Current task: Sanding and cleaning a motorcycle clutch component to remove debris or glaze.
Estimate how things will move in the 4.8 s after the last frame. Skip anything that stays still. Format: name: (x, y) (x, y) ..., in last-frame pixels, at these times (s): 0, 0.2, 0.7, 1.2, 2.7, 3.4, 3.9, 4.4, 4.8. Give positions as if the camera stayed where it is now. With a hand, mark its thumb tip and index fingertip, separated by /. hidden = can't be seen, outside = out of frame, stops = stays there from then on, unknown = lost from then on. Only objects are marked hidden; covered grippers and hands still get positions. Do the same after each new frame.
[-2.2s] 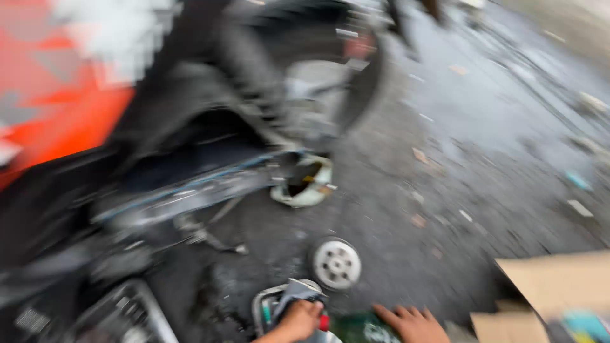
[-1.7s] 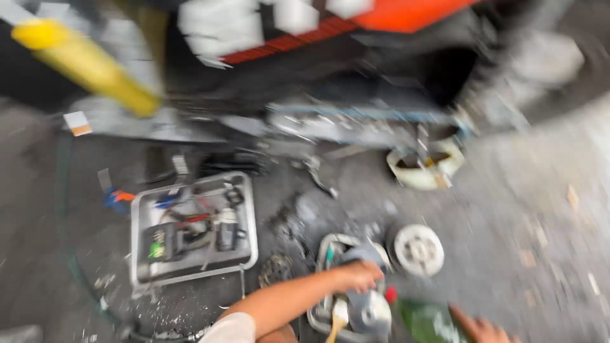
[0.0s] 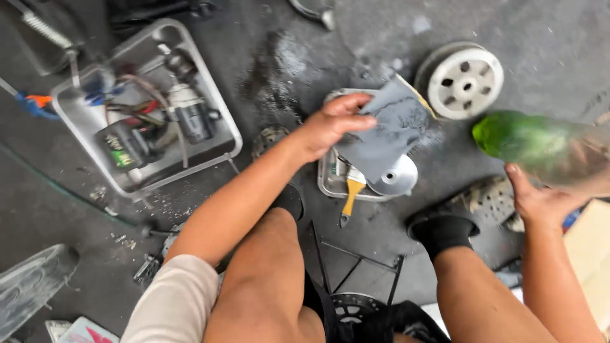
plastic bottle with red cap: (551, 148) (557, 160) stops
gray sandpaper sheet: (386, 129) (400, 138) (427, 186) (440, 202) (475, 192) (411, 120) (402, 116) (389, 108) (367, 131)
metal coil spring: hidden hidden (368, 125) (324, 107) (316, 73) stops
shiny silver pulley disc: (393, 176) (393, 176) (393, 176) (393, 176) (391, 173) (371, 146) (365, 136) (361, 142) (360, 154)
left hand: (376, 124)/(384, 108) (381, 134)/(392, 112) (378, 141)/(387, 101) (335, 125)/(326, 112) (386, 186)/(374, 171) (368, 150)/(383, 128) (372, 149)/(381, 107) (364, 138)/(393, 112) (354, 134)/(371, 117)
right hand: (509, 166)/(588, 153) (481, 188)/(488, 181) (440, 187)/(437, 189) (456, 202)/(451, 204) (483, 201)/(480, 177) (402, 159)/(388, 123) (401, 157)/(387, 117) (376, 142)/(377, 109) (381, 150)/(374, 107)

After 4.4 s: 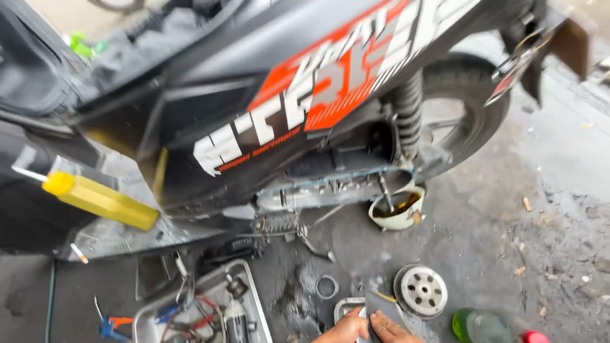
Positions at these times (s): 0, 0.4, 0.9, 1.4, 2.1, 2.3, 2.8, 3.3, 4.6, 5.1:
gray sandpaper sheet: (381, 310) (367, 322) (372, 318) (378, 313) (388, 298) (401, 281) (384, 283) (370, 284) (374, 302) (385, 287)
shiny silver pulley disc: (363, 329) (358, 333) hidden hidden (371, 322) (354, 315) (308, 329) (331, 306) (358, 321) (371, 317)
left hand: (366, 330)/(384, 311) (358, 326)/(368, 313) (359, 291)/(361, 295) (387, 327)/(388, 309) (359, 327)/(367, 302) (343, 317)/(360, 302) (316, 306)/(319, 295) (325, 295)/(334, 291) (349, 286)/(370, 295) (362, 288)/(381, 302)

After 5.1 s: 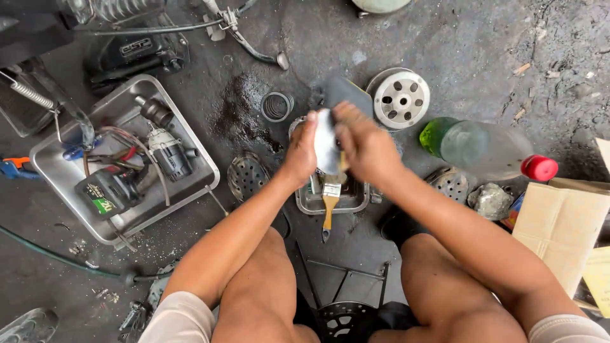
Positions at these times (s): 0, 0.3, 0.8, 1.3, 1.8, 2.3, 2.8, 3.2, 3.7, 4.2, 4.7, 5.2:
gray sandpaper sheet: (349, 105) (350, 103) (337, 108) (339, 111) (343, 104) (339, 105) (337, 112) (347, 104) (341, 124) (361, 146) (370, 92) (353, 105)
shiny silver pulley disc: (327, 142) (326, 142) (314, 141) (317, 148) (320, 137) (328, 148) (315, 139) (326, 153) (320, 157) (314, 125) (340, 127) (330, 131)
left hand: (317, 109)/(341, 124) (309, 111)/(336, 115) (312, 112)/(318, 101) (315, 109)/(330, 104) (320, 118)/(325, 104) (315, 113)/(313, 117) (296, 103)/(309, 91) (302, 102)/(321, 98) (302, 104)/(318, 91) (310, 104)/(313, 83) (336, 147)/(345, 121) (333, 154)/(346, 116)
right hand: (338, 133)/(334, 114) (329, 141)/(327, 120) (321, 138)/(318, 120) (322, 138)/(320, 119) (332, 135)/(327, 113) (330, 136)/(326, 115) (318, 151)/(313, 128) (320, 144)/(319, 122) (334, 152)/(329, 127) (368, 129)/(358, 131) (360, 131)/(350, 108) (357, 138)/(348, 116)

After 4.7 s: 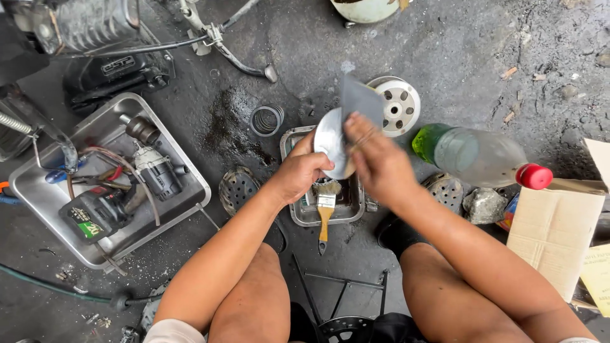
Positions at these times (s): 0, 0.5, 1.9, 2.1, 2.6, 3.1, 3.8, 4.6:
gray sandpaper sheet: (363, 110) (347, 123) (353, 118) (352, 113) (358, 115) (351, 122) (347, 120) (332, 130)
shiny silver pulley disc: (335, 144) (325, 148) (336, 157) (334, 155) (344, 161) (321, 137) (333, 169) (319, 163)
left hand: (332, 164)/(339, 138) (328, 171)/(339, 132) (333, 178)/(335, 139) (332, 177)/(333, 140) (333, 180)/(332, 141) (305, 159)/(303, 130) (330, 186)/(333, 133) (322, 176)/(320, 128)
right hand: (355, 148)/(344, 125) (352, 155)/(342, 134) (351, 152)/(344, 135) (351, 152)/(343, 135) (354, 153)/(349, 131) (370, 131)/(363, 146) (347, 159)/(340, 135) (334, 165)/(325, 141)

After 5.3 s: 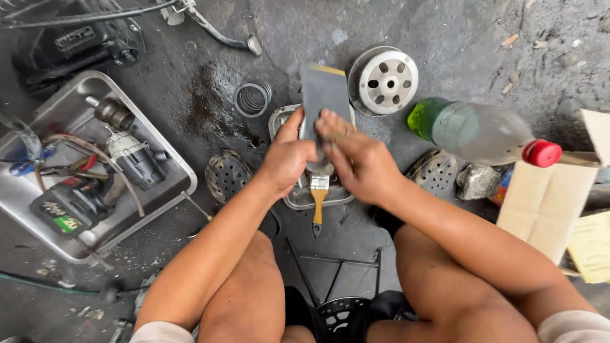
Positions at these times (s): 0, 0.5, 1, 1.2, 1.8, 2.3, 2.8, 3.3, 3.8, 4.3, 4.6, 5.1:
gray sandpaper sheet: (326, 103) (333, 91) (332, 93) (320, 104) (331, 96) (335, 85) (330, 67) (353, 76) (337, 90) (344, 89) (331, 106) (320, 100)
shiny silver pulley disc: (311, 141) (321, 141) (323, 144) (307, 134) (307, 127) (315, 124) (321, 120) (330, 131) (322, 139) (328, 139) (312, 132) (303, 130)
left hand: (314, 165)/(317, 110) (322, 164)/(321, 107) (319, 166)/(316, 111) (314, 161)/(313, 108) (320, 158)/(316, 101) (317, 151)/(308, 99) (301, 134)/(292, 79) (321, 157)/(322, 103) (321, 160)/(321, 105) (324, 161)/(321, 103) (318, 158)/(311, 102) (311, 162)/(303, 104)
right hand: (328, 144)/(319, 120) (335, 133)/(326, 113) (332, 138)/(325, 114) (327, 146)/(318, 124) (333, 137)/(323, 112) (337, 121)/(331, 101) (370, 105)/(363, 129) (365, 108)/(356, 82) (342, 136)/(334, 111) (343, 141)/(336, 115) (335, 142)/(325, 119) (323, 135)/(316, 113)

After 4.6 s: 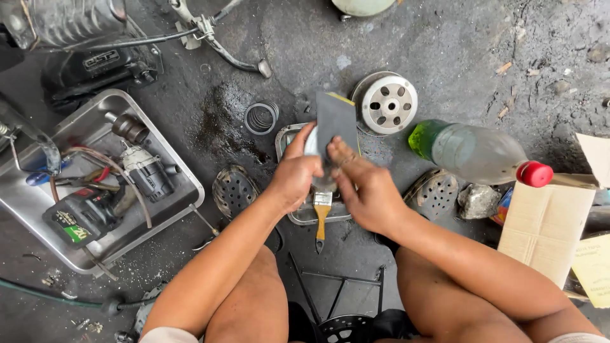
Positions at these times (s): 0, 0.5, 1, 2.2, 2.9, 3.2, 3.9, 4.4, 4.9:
gray sandpaper sheet: (336, 127) (326, 121) (324, 120) (336, 110) (368, 106) (374, 105) (341, 108) (324, 104) (324, 118)
left hand: (323, 175)/(317, 123) (316, 179)/(310, 124) (316, 186)/(326, 138) (314, 185)/(321, 120) (301, 176)/(308, 126) (306, 175)/(315, 126) (302, 123)/(328, 142) (299, 107)/(310, 116) (303, 109)/(309, 116)
right hand: (340, 160)/(331, 138) (329, 154)/(322, 132) (329, 159)/(318, 139) (343, 135)/(336, 129) (405, 117)/(388, 110) (398, 126)/(386, 107) (332, 150)/(327, 132) (320, 153)/(313, 131) (322, 160)/(313, 140)

